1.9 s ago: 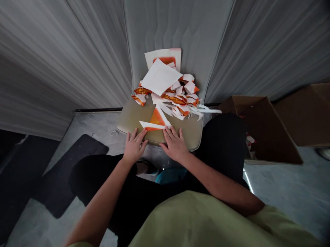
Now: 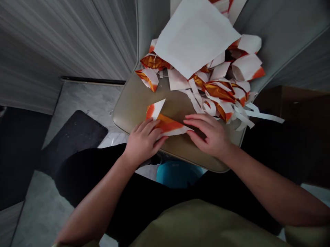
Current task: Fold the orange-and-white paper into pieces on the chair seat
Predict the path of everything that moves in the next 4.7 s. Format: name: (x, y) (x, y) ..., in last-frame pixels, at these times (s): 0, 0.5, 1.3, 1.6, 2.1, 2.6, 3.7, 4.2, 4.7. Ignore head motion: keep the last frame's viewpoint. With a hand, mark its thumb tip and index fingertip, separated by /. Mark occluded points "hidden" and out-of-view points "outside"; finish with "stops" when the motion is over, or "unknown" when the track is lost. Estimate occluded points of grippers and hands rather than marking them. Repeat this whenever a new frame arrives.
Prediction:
orange-and-white folded paper sheet: (165, 123) (168, 125) (169, 123) (170, 123) (171, 126) (172, 124) (171, 121) stops
left hand: (165, 136)/(161, 134) (166, 137)/(165, 135) (168, 138)/(168, 137) (167, 138)/(167, 138) (168, 143)/(168, 140) (170, 141)/(171, 134) (168, 138)/(172, 131) (166, 138)/(168, 130) (165, 141)/(168, 132)
right hand: (188, 132)/(180, 123) (185, 139)/(176, 131) (187, 124)/(185, 125) (186, 123)/(185, 126) (186, 127)/(186, 130) (182, 120)/(185, 126) (175, 144)/(171, 134) (175, 144)/(169, 132) (175, 143)/(170, 132)

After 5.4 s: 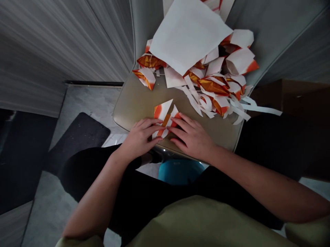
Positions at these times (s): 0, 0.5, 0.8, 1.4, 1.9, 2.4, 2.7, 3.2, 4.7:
right hand: (173, 138)/(167, 128) (173, 138)/(168, 129) (173, 138)/(169, 129) (173, 137)/(168, 128) (173, 137)/(168, 128) (173, 137)/(168, 128) (173, 138)/(167, 127) (172, 140)/(166, 124) (166, 147)/(162, 126)

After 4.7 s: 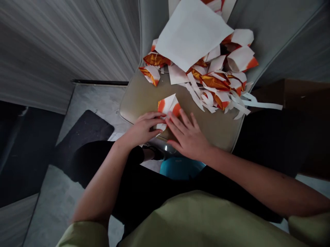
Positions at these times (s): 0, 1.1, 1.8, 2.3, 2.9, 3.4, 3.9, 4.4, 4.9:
orange-and-white folded paper sheet: (168, 110) (168, 111) (164, 113) (166, 107) (160, 109) (161, 112) (159, 112) (160, 116) (161, 117)
left hand: (162, 130)/(168, 123) (165, 116)/(167, 107) (152, 111)/(156, 106) (162, 111)/(160, 102) (158, 108)/(159, 103) (157, 109)/(152, 88) (160, 110)/(160, 98) (149, 109)/(161, 104) (156, 108)/(160, 104)
right hand: (168, 139)/(165, 119) (168, 135)/(168, 117) (167, 135)/(168, 118) (168, 122)/(168, 117) (166, 106)/(164, 97) (165, 104)/(164, 104) (166, 102)/(165, 104) (165, 101)/(163, 102) (162, 108)/(163, 103)

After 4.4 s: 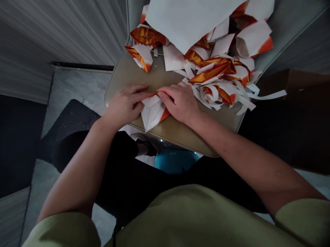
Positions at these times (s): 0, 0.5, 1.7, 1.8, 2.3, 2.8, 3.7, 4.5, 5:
orange-and-white folded paper sheet: (153, 110) (153, 111) (153, 112) (154, 112) (152, 110) (157, 113) (160, 117) stops
left hand: (140, 101)/(154, 95) (148, 101)/(153, 96) (150, 107)/(153, 95) (149, 107)/(152, 94) (138, 110)/(132, 94) (155, 106)/(157, 94) (156, 116)/(156, 104) (153, 109)/(152, 102) (151, 110)/(153, 111)
right hand: (158, 92)/(157, 93) (155, 100)/(157, 94) (156, 99)/(158, 100) (156, 99)/(159, 102) (157, 99)/(161, 102) (159, 99)/(163, 104) (160, 102)/(161, 103) (158, 104)/(160, 103) (158, 105)/(156, 102)

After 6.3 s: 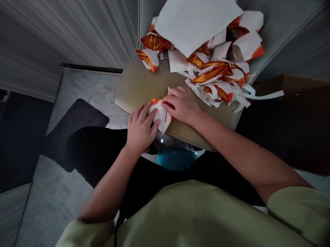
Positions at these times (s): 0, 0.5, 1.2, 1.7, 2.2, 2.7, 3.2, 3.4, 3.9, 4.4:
orange-and-white folded paper sheet: (162, 115) (161, 114) (163, 112) (165, 112) (168, 110) (176, 112) (175, 112) stops
left hand: (159, 121)/(158, 111) (153, 110)/(153, 103) (162, 98)/(165, 91) (159, 105)/(167, 92) (157, 104)/(169, 87) (163, 111)/(168, 90) (167, 109)/(171, 99) (168, 104)/(172, 95) (168, 101)/(178, 88) (168, 103)/(180, 98)
right hand: (163, 103)/(163, 104) (163, 103)/(163, 103) (167, 97)/(164, 96) (168, 111)/(165, 96) (178, 108)/(171, 93) (182, 98)/(180, 89) (179, 101)/(174, 98) (178, 101)/(173, 98) (176, 101)/(174, 99) (191, 93)/(183, 93)

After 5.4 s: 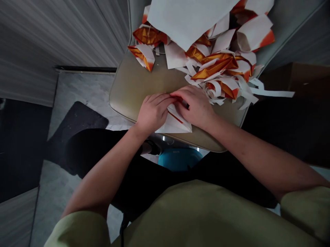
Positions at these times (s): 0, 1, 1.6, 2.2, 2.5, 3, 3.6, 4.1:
left hand: (165, 105)/(176, 100) (170, 105)/(175, 100) (170, 106)/(175, 99) (167, 106)/(175, 101) (167, 106)/(175, 101) (171, 106)/(174, 101) (170, 107)/(175, 100) (169, 105)/(167, 109)
right hand: (177, 102)/(169, 97) (177, 102)/(169, 96) (181, 97)/(172, 94) (178, 99)/(170, 94) (177, 100)/(170, 95) (176, 102)/(171, 98) (182, 108)/(180, 100) (182, 107)/(180, 99)

